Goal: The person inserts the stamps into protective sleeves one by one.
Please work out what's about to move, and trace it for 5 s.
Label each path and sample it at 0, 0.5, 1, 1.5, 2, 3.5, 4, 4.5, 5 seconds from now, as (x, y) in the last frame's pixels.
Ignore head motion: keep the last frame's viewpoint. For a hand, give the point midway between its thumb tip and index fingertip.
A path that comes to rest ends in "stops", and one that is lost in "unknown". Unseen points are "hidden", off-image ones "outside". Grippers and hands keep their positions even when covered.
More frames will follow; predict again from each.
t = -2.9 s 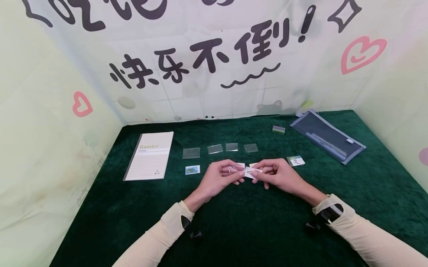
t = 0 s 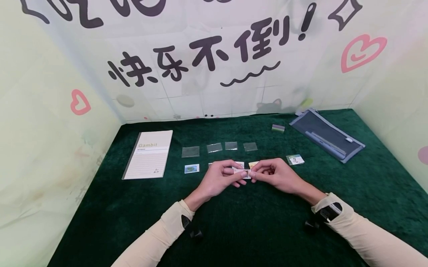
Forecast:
white stamp with red picture: (245, 174) (244, 176) (248, 175) (256, 165) (272, 161) hidden hidden hidden hidden
clear plastic sleeve: (242, 174) (243, 175) (247, 175) (255, 164) (272, 161) hidden hidden hidden hidden
clear plastic sleeve: (250, 147) (250, 147) (250, 147) (250, 147) (250, 147) (250, 147) (252, 147) (251, 146) (241, 159)
left hand: (246, 173) (247, 175) (248, 173) (256, 164) (271, 159) (249, 146) (253, 147) (253, 146) (246, 159)
right hand: (253, 174) (253, 175) (256, 173) (262, 163) (275, 158) (257, 166) (257, 166) (257, 165) (251, 165)

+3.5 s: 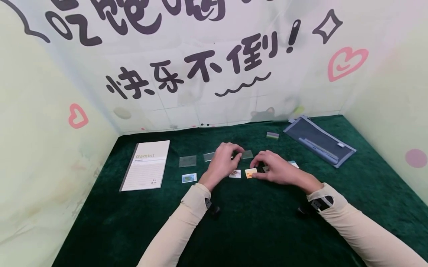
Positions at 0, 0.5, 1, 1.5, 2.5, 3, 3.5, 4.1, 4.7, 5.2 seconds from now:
clear plastic sleeve: (247, 154) (247, 154) (245, 153) (236, 165) (235, 172) stops
left hand: (244, 153) (249, 153) (248, 153) (241, 165) (236, 172) stops

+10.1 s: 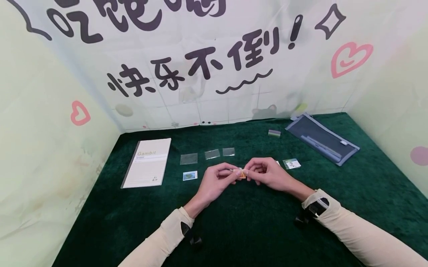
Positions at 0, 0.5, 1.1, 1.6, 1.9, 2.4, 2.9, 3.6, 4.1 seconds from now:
orange stamp: (241, 174) (244, 170) (254, 166) (253, 169) (252, 170) (252, 169) (250, 168) hidden hidden
clear plastic sleeve: (240, 174) (243, 169) (253, 166) (252, 169) (252, 170) (251, 169) (250, 168) hidden hidden
left hand: (240, 171) (242, 168) (252, 163) (252, 168) (251, 167) (245, 162) (230, 149) stops
right hand: (246, 173) (249, 166) (257, 163) (256, 167) (256, 167) (255, 168) (239, 170) (236, 173) (235, 170)

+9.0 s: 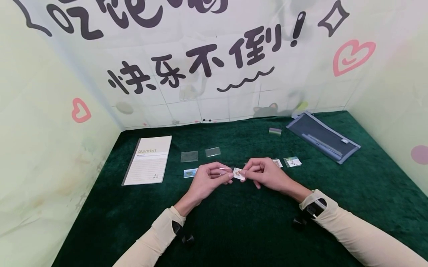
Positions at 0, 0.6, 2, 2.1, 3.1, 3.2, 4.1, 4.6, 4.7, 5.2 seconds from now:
clear plastic sleeve: (227, 172) (227, 172) (233, 177) (233, 177) (235, 180) (236, 179) (236, 170) (236, 170) (236, 170) hidden
left hand: (232, 172) (231, 171) (236, 177) (236, 177) (236, 176) (236, 175) (234, 167) (233, 167) (233, 166) (214, 152)
right hand: (244, 173) (243, 171) (242, 178) (242, 179) (243, 177) (243, 176) (239, 167) (239, 166) (238, 166) (223, 167)

